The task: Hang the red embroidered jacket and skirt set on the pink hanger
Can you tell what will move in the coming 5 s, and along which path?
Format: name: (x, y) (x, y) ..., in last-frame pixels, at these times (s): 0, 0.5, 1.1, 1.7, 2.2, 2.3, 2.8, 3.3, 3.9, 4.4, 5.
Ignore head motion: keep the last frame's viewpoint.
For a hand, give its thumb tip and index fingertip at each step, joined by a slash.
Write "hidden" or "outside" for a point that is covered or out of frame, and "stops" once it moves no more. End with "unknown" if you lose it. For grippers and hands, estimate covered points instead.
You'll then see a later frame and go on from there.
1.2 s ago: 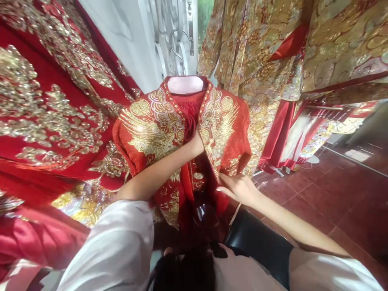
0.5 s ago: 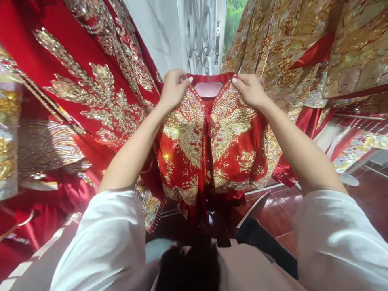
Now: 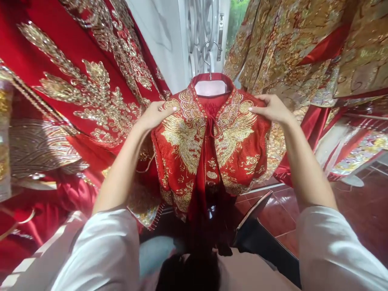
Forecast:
red jacket with gold embroidery: (209, 144) (212, 144) (211, 145) (208, 135) (209, 134) (209, 134) (208, 137) (209, 135) (210, 136) (210, 135) (213, 136)
left hand: (177, 109)/(174, 110) (194, 167)/(187, 157) (205, 181)/(208, 173) (195, 207)/(194, 205) (197, 202)/(194, 202) (200, 204)/(197, 203) (207, 200)/(205, 201) (210, 197)/(207, 193) (209, 200)/(205, 194) (207, 201)/(205, 196) (207, 200)/(205, 199)
right hand: (248, 109)/(248, 103) (222, 165)/(229, 153) (215, 173)/(211, 172) (223, 195)/(226, 189) (219, 198)/(219, 195) (218, 199)/(217, 196) (213, 199)/(215, 200) (212, 198)/(213, 193) (209, 197)/(213, 195) (212, 198)/(214, 199) (207, 197)/(208, 202)

